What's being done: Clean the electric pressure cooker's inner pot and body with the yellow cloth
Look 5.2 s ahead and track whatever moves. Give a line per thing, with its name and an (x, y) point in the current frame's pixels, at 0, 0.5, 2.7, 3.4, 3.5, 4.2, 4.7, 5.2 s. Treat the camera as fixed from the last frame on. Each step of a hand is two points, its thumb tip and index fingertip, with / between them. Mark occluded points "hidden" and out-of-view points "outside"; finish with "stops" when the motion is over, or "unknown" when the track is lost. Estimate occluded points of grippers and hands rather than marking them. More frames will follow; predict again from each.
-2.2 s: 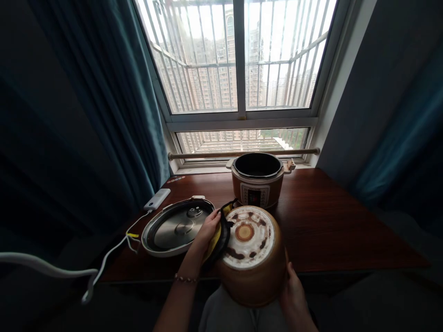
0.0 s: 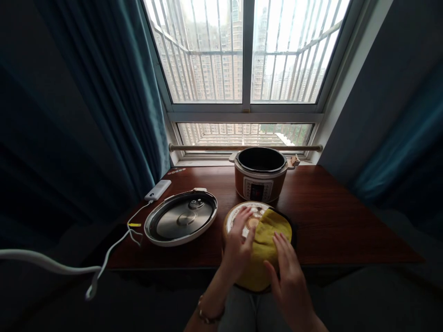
yellow cloth with dark edge: (269, 247) (267, 246) (252, 241) (243, 245) (240, 241) (234, 227) (238, 220) (243, 224)
left hand: (254, 228)/(254, 213) (230, 230)/(223, 220) (228, 228)/(226, 221) (248, 254)/(250, 237) (240, 246)/(244, 232) (240, 208)/(243, 204) (249, 203)/(250, 199) (250, 220)/(253, 208)
right hand: (267, 263)/(274, 237) (263, 257)/(256, 243) (240, 268)/(231, 251) (267, 234)/(263, 218) (267, 235)/(263, 219) (267, 237)/(261, 223) stops

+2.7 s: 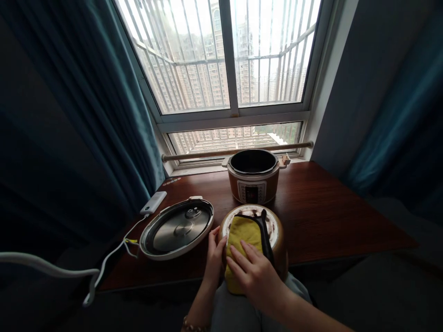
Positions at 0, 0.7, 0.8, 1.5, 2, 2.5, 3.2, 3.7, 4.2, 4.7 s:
yellow cloth with dark edge: (246, 245) (239, 250) (236, 246) (231, 232) (235, 225) (238, 229) (258, 234) (254, 247) (266, 234) (247, 227)
left hand: (224, 235)/(222, 227) (245, 259)/(245, 241) (236, 252)/(239, 236) (235, 213)/(238, 208) (244, 207)/(245, 203) (245, 224)/(247, 212) (270, 259)/(278, 244) (225, 228)/(220, 217) (225, 230)/(224, 224) (225, 230)/(224, 223)
right hand: (236, 274)/(227, 257) (262, 237)/(257, 221) (262, 238)/(256, 221) (262, 239)/(255, 226) (262, 239)/(253, 227) (262, 239)/(253, 225) (266, 237)/(258, 224) (243, 260)/(241, 243) (263, 219)/(259, 216) (238, 223)/(240, 210)

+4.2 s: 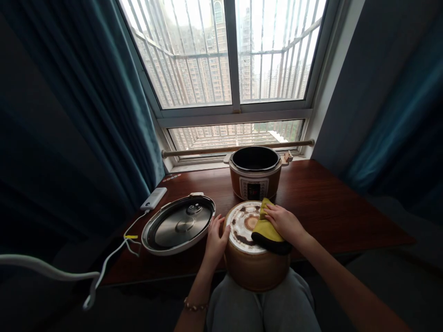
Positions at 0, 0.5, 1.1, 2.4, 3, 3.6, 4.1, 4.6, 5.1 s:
golden inner pot: (256, 246) (257, 246) (257, 247) (258, 244) (257, 245) (256, 247) (255, 246) (258, 245) (271, 241)
yellow cloth with dark edge: (269, 230) (250, 224) (273, 222) (253, 241) (267, 243) (290, 242) (266, 240) (267, 243) (279, 265)
left hand: (228, 226)/(227, 220) (228, 226)/(226, 219) (228, 226)/(226, 219) (228, 226)/(227, 219) (228, 225)/(228, 219) (219, 231)/(220, 222) (222, 261)/(225, 265) (219, 260)/(226, 260) (232, 263)/(240, 259)
right hand: (266, 215)/(262, 212) (241, 219)/(243, 206) (275, 208)/(268, 206) (245, 264)/(237, 248) (269, 249)/(261, 242) (291, 231)/(286, 227) (272, 244)/(263, 233) (265, 257)/(255, 246) (260, 295)/(253, 276)

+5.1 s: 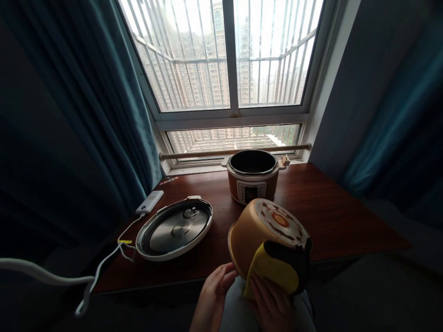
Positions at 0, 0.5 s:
golden inner pot: (268, 245) (288, 224)
yellow cloth with dark edge: (276, 270) (312, 236)
left hand: (228, 269)/(236, 265) (260, 250)/(260, 239)
right hand: (256, 302)/(249, 282) (297, 249)/(293, 243)

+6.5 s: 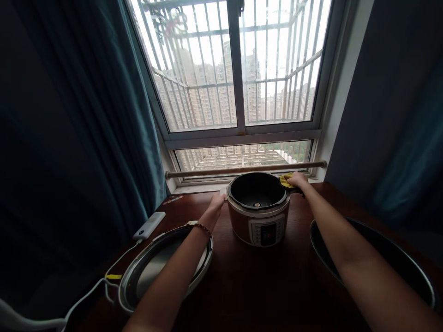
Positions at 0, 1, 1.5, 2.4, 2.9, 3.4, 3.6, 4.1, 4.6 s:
yellow cloth with dark edge: (289, 182) (307, 215) (303, 212) (264, 274) (293, 220) (256, 198) (256, 195) (284, 210) (274, 249)
electric pressure cooker body: (258, 208) (261, 248) stops
left hand: (226, 194)/(225, 199) (217, 217)/(212, 225) (213, 224)/(209, 229) (244, 281)/(248, 261) (241, 282)/(248, 262) stops
right hand: (287, 182)/(291, 181) (308, 214)/(314, 214) (304, 203)/(311, 210) (257, 259)/(266, 264) (288, 226)/(285, 220) (257, 197)/(251, 195) (262, 197)/(258, 193) (287, 212)/(283, 215) (285, 247)/(283, 250)

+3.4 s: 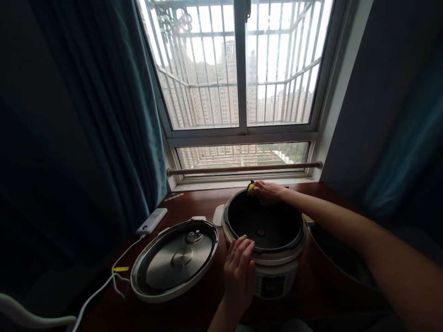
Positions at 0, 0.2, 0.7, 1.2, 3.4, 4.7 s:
yellow cloth with dark edge: (259, 194) (259, 190) (285, 203) (278, 237) (253, 194) (224, 229)
left hand: (249, 262)/(256, 245) (249, 262)/(256, 245) (249, 261)/(255, 244) (249, 262)/(255, 244) (251, 197)/(255, 198) (241, 242)/(244, 246)
right hand: (260, 192)/(254, 190) (265, 193)/(261, 189) (288, 206)/(284, 208) (287, 235)/(286, 238) (281, 231)/(285, 250) (283, 234)/(290, 254)

